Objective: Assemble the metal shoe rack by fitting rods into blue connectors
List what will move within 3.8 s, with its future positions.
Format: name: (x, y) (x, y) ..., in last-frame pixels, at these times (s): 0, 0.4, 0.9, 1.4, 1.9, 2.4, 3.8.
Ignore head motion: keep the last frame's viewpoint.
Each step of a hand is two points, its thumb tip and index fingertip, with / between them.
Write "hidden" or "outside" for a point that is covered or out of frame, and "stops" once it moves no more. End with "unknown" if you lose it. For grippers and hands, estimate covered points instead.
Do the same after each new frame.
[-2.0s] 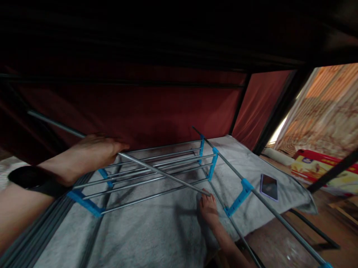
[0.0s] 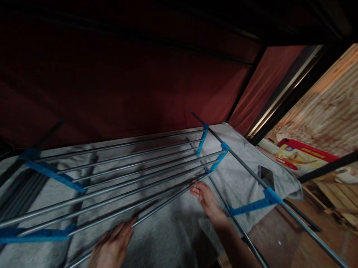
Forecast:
silver metal rod: (147, 216) (151, 210) (151, 206) (146, 203) (161, 195) (153, 198) (157, 199)
left hand: (129, 231)/(136, 222) (135, 228)/(141, 219) (135, 223)/(139, 213) (128, 217)/(139, 205) (131, 213)/(141, 201) (59, 250)/(58, 252) unknown
right hand: (196, 183)/(195, 184) (196, 179)/(196, 179) (196, 178)/(196, 179) (194, 185)/(194, 185) (190, 182)/(190, 181) (190, 182)/(190, 180) (187, 186)/(187, 185)

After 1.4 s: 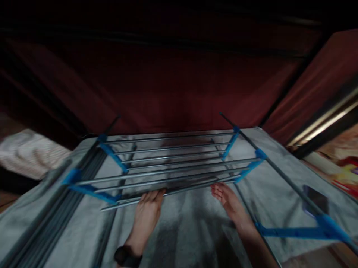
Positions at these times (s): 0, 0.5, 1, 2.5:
silver metal rod: (171, 192) (184, 189) (177, 190) (179, 192)
left hand: (156, 201)/(164, 193) (159, 197)/(167, 189) (111, 210)/(110, 212) unknown
right hand: (218, 186)/(217, 187) (213, 183)/(212, 182) (213, 183)/(212, 181) (210, 186)/(209, 185)

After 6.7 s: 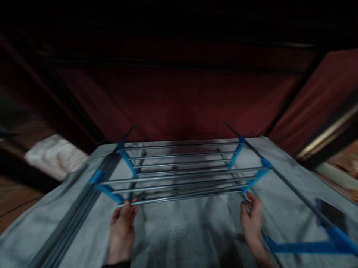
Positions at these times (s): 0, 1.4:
left hand: (130, 201)/(125, 208) (101, 193)/(118, 198)
right hand: (240, 202)/(244, 193) (168, 202)/(161, 197)

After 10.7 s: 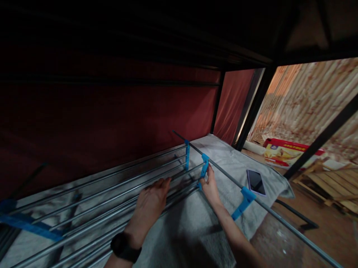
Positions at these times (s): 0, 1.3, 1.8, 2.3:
metal shoe rack with blue connectors: (137, 195) (133, 199) (136, 202) (136, 205)
left hand: (163, 189)/(171, 182) (162, 191)/(171, 182) (155, 198)/(161, 193) (146, 207)/(148, 204)

